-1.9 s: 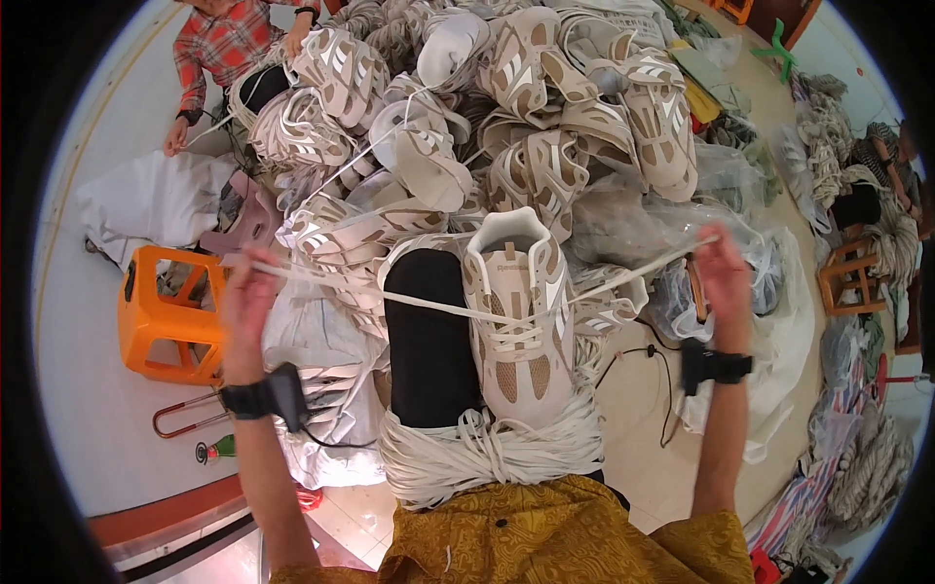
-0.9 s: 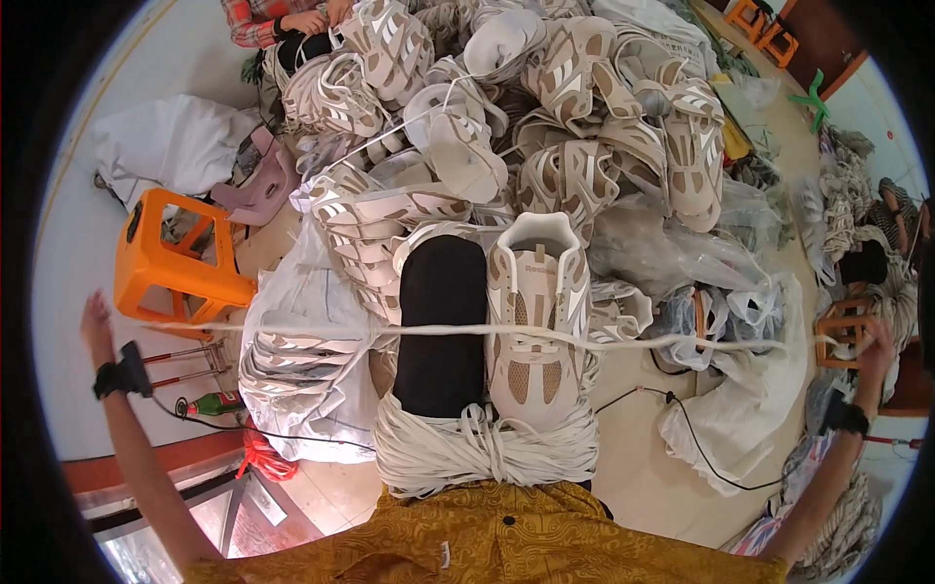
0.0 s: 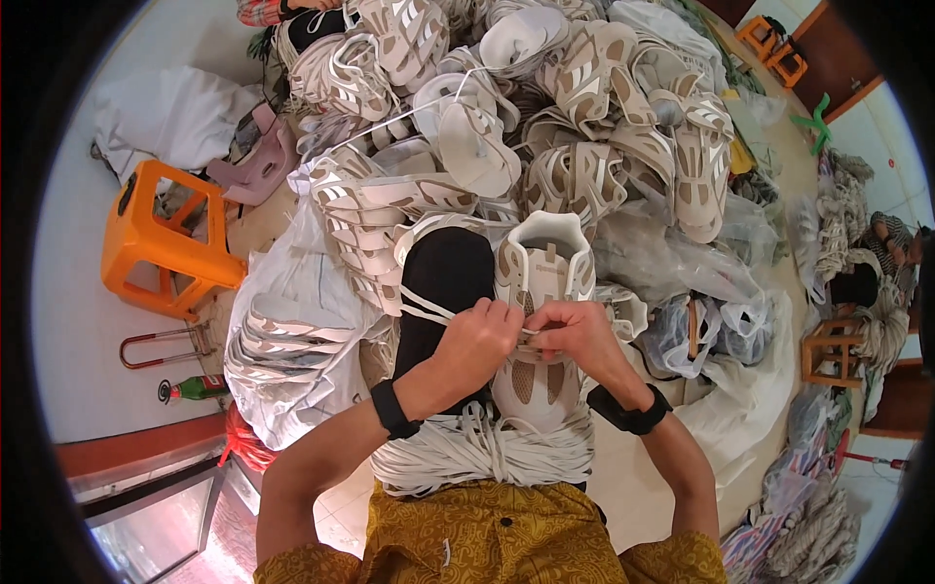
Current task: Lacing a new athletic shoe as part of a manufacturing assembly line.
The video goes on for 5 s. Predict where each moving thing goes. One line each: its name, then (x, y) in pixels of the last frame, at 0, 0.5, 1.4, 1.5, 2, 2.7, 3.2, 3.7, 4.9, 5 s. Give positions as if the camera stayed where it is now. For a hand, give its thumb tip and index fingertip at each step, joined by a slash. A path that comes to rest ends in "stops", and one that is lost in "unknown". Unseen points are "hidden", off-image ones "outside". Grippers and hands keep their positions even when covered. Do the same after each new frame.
beige and white sneaker upper: (542, 318) (545, 313) (542, 318) (543, 321) (538, 328) (568, 315) (534, 314) (549, 313) stops
flat cream shoelace: (523, 333) (528, 337) (540, 337) (542, 339) (542, 340) (533, 328) (528, 316) (543, 314) stops
left hand: (502, 331)/(505, 324) (503, 335)/(506, 328) (540, 313)/(536, 308) (540, 310)/(536, 305) (549, 315)/(549, 316) (517, 291)/(526, 301) (215, 242)/(217, 235) (513, 347)/(524, 332) (507, 319)/(508, 309) (509, 320)/(509, 311)
right hand: (537, 340)/(532, 334) (534, 343)/(534, 342) (568, 331)/(573, 330) (570, 330)/(577, 330) (572, 330)/(577, 326) (528, 343)/(525, 326) (762, 291)/(758, 287) (566, 319)/(557, 306) (619, 294)/(611, 280) (621, 292)/(613, 278)

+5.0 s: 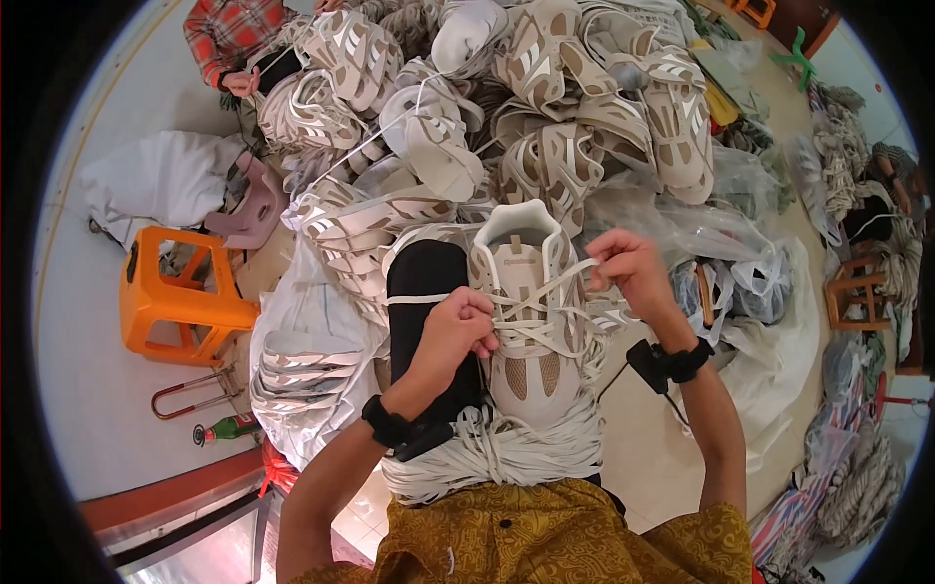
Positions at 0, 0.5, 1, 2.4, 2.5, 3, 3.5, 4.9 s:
left hand: (490, 322)/(490, 312) (488, 318)/(481, 317) (492, 316)/(494, 317) (460, 311)/(464, 293) (466, 311)/(468, 288) (449, 303)/(446, 297) (320, 295)/(321, 292) (200, 263)/(207, 254)
right hand: (601, 274)/(591, 261) (603, 294)/(601, 289) (601, 268)/(598, 282) (621, 276)/(626, 257) (598, 337)/(601, 314) (590, 312)/(574, 287) (598, 287)/(589, 267) (838, 253)/(839, 237)

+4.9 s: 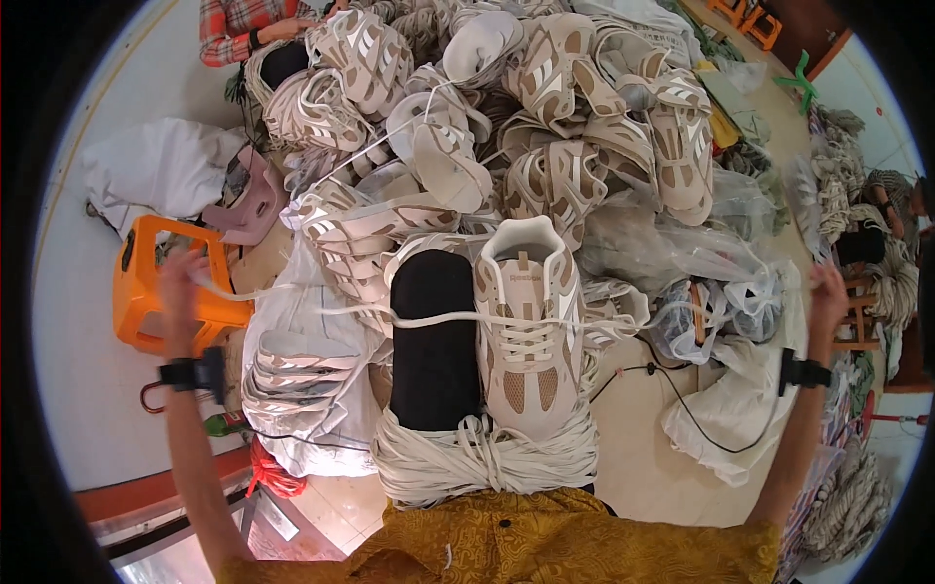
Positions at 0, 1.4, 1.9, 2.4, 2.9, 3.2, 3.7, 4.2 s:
flat cream shoelace: (523, 326) (524, 338) (519, 335) (523, 341) (523, 343) (522, 345) (512, 333) (517, 315)
left hand: (187, 260)/(194, 251) (484, 342)/(483, 333) (485, 326)/(475, 322) (517, 307)/(516, 307) (534, 320)/(539, 318) (523, 326)/(517, 319) (521, 331)/(536, 321) (196, 292)/(200, 282)
right hand: (826, 274)/(827, 259) (565, 319)/(561, 315) (558, 323)/(559, 318) (548, 326)/(550, 322) (553, 327)/(556, 317) (548, 323)/(544, 295) (478, 364)/(474, 343) (769, 267)/(762, 262)

